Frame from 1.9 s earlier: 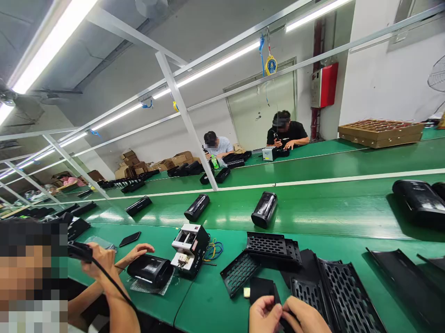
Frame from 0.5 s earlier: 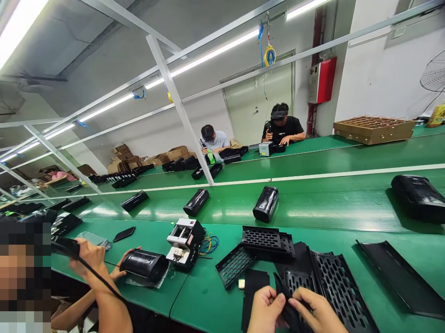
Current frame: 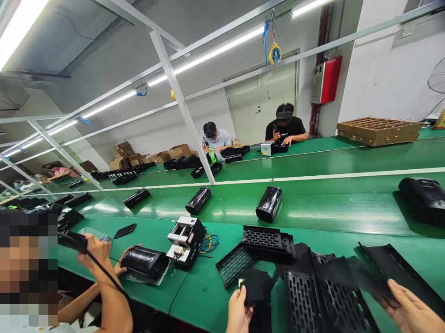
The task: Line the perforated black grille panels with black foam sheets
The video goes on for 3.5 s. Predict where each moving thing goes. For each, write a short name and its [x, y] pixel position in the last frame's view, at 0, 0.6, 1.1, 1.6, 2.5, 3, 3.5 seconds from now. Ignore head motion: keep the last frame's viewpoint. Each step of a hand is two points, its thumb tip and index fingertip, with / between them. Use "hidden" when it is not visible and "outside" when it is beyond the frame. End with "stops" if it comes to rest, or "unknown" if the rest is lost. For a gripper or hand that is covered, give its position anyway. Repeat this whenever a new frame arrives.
perforated black grille panel: [305, 303] [305, 303] [305, 303] [305, 308] [297, 309] [305, 306] [300, 300]
black foam sheet: [355, 275] [351, 305] [325, 308] [344, 280] [323, 287] [303, 311] [299, 303]
left hand: [248, 281]/[249, 295] [288, 305]/[277, 285] [298, 305]/[290, 293] [285, 320]/[283, 314] [264, 290]/[269, 289] [268, 287]/[269, 287] [267, 287]/[261, 272]
right hand: [388, 282]/[382, 282] [366, 289]/[339, 291] [367, 294]/[329, 286] [354, 280]/[349, 275] [329, 278]/[320, 273] [331, 294]/[323, 271] [332, 293]/[343, 304]

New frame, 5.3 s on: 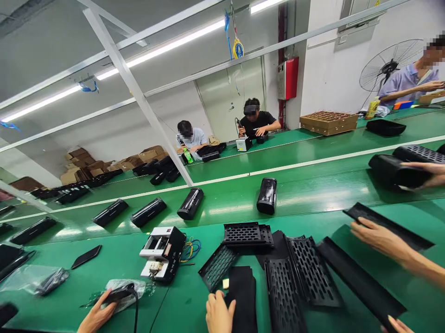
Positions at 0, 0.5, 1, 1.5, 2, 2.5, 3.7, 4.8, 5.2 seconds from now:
perforated black grille panel: [285, 296] [285, 296] [285, 296] [285, 296] [285, 296] [285, 296] [269, 302] [268, 301] [260, 303]
black foam sheet: [242, 298] [245, 306] [258, 314] [274, 305] [336, 264] [318, 294] [326, 282] [309, 268] [266, 307]
left hand: [228, 305]/[224, 299] [235, 313]/[234, 311] [249, 298]/[246, 297] [253, 284]/[250, 296] [235, 287]/[234, 298] [265, 290]/[261, 277] [245, 297]/[242, 290] [249, 301]/[255, 299] [249, 290]/[250, 285]

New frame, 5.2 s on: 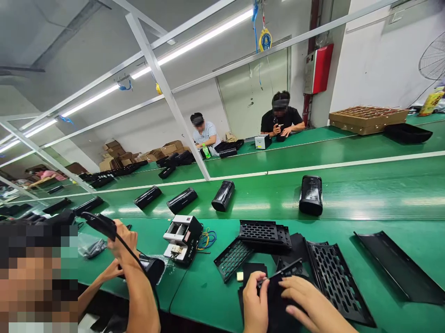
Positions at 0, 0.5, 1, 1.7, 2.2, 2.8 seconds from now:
perforated black grille panel: [282, 294] [292, 295] [299, 290] [299, 283] [307, 287] [315, 290]
black foam sheet: [282, 301] [294, 298] [300, 293] [299, 285] [305, 290] [311, 292]
left hand: [264, 282]/[266, 278] [258, 270]/[256, 264] unknown
right hand: [291, 305]/[283, 296] [319, 286]/[312, 286] [327, 271]/[325, 282] [332, 279]/[316, 264] [332, 273]/[341, 288] [330, 270]/[352, 289]

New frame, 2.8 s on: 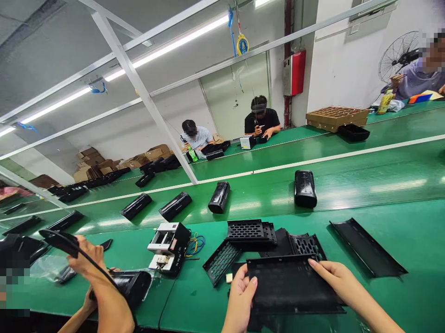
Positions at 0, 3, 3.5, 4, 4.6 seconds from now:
perforated black grille panel: [292, 285] [383, 276] stops
black foam sheet: [292, 287] [383, 276] stops
black foam sheet: hidden [270, 296] [342, 266] [318, 270] [287, 275]
left hand: [256, 277]/[255, 265] [259, 279]/[248, 283] [233, 270]/[233, 271] [271, 281]/[264, 264] [268, 282]/[264, 274]
right hand: [308, 262]/[328, 277] [287, 291]/[291, 302] [362, 267]/[356, 264] unknown

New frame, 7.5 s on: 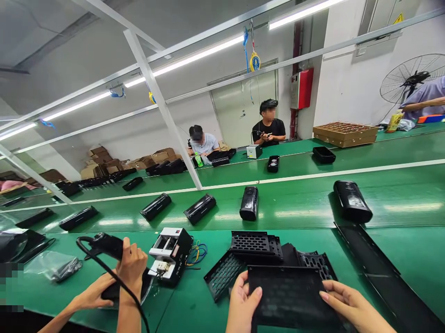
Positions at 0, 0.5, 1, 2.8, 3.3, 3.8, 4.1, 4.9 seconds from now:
perforated black grille panel: [289, 296] [295, 298] [298, 298] [388, 262] stops
perforated black grille panel: [316, 266] [316, 266] [316, 266] [310, 311] [306, 320] [303, 328] [321, 321] hidden
black foam sheet: [289, 298] [296, 300] [298, 300] [388, 262] stops
black foam sheet: hidden hidden hidden [256, 292] [256, 292] [251, 299] [283, 316] [320, 329]
left hand: [124, 250]/[130, 237] [149, 243]/[147, 235] [254, 283]/[247, 271] [204, 289]/[206, 281] [242, 302]/[237, 296] [242, 302]/[242, 307] outside/[302, 324] [289, 313]/[289, 304]
right hand: [320, 294]/[318, 294] [326, 291]/[321, 286] [331, 290]/[325, 283] unknown

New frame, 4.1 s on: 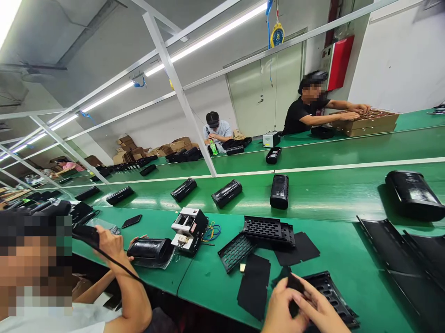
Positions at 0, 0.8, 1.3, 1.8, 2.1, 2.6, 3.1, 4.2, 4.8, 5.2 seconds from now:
perforated black grille panel: [327, 298] hidden hidden [312, 303] [311, 305] [313, 293] [313, 293] [310, 303] [312, 299] [310, 282]
black foam sheet: [289, 289] [325, 304] [322, 305] [361, 295] [343, 281] [304, 300] [326, 312] [309, 307] [311, 303] [309, 286]
left hand: [306, 310]/[307, 298] [295, 285]/[296, 279] [285, 278]/[288, 277] [291, 308]/[292, 304] [278, 307]/[277, 299] [302, 289]/[297, 276] [311, 290]/[318, 289] [283, 307]/[279, 303] [281, 290]/[273, 289] [277, 277]/[268, 264]
right hand: [298, 294]/[289, 274] [340, 273]/[327, 267] [341, 272]/[326, 262] [375, 275]/[369, 270] [351, 263]/[345, 257] [299, 277]/[288, 265] [316, 286]/[299, 294] [329, 291]/[334, 291] [328, 282]/[337, 288] [339, 268]/[341, 275]

